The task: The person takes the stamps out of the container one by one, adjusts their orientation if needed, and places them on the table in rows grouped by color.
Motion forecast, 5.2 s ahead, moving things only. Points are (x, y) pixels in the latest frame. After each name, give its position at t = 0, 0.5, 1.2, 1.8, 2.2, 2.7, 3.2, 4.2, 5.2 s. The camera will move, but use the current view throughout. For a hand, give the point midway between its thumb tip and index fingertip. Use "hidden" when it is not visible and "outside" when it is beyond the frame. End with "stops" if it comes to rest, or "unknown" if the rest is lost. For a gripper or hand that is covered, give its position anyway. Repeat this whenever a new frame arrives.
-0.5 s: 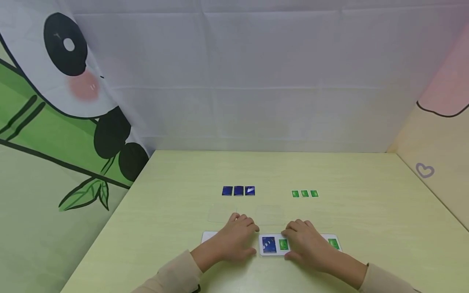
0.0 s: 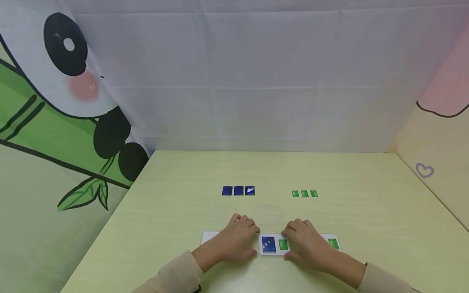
blue patterned stamp: (268, 244) (268, 244) (268, 244) (268, 244) (268, 244) (279, 230) (279, 228) (272, 231) (271, 228)
left hand: (252, 241) (255, 236) (259, 234) (266, 231) (268, 232) (268, 232) (268, 231) (261, 229) (259, 224)
right hand: (276, 244) (277, 239) (278, 239) (280, 234) (280, 233) (280, 233) (281, 233) (278, 238) (278, 238)

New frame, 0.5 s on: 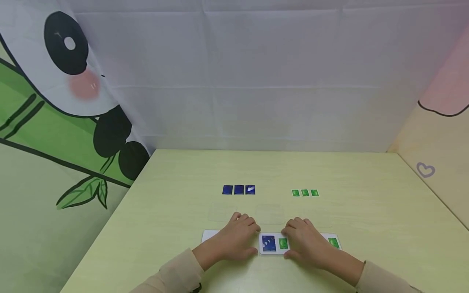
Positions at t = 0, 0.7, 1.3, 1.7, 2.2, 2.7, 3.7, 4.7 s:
blue patterned stamp: (269, 243) (269, 243) (269, 243) (269, 243) (275, 235) (275, 233) (267, 237) (267, 234)
left hand: (252, 239) (257, 237) (263, 235) (266, 236) (265, 236) (266, 235) (258, 233) (257, 227)

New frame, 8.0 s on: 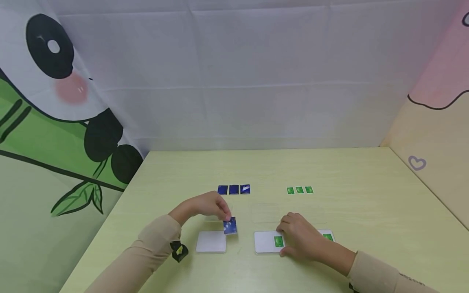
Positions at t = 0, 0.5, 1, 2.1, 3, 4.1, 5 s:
blue patterned stamp: (230, 225) (225, 223) (218, 222) (210, 215) (208, 208) (206, 200) (207, 194)
left hand: (223, 218) (218, 216) (212, 214) (204, 208) (202, 201) (201, 193) (202, 188)

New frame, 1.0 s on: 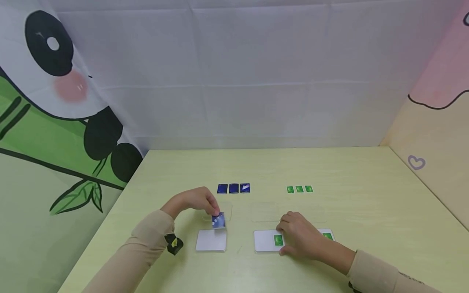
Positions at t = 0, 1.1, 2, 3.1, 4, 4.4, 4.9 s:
blue patterned stamp: (218, 221) (210, 214) (208, 207) (206, 199) (207, 193) stops
left hand: (212, 213) (204, 207) (202, 200) (201, 192) (202, 187) stops

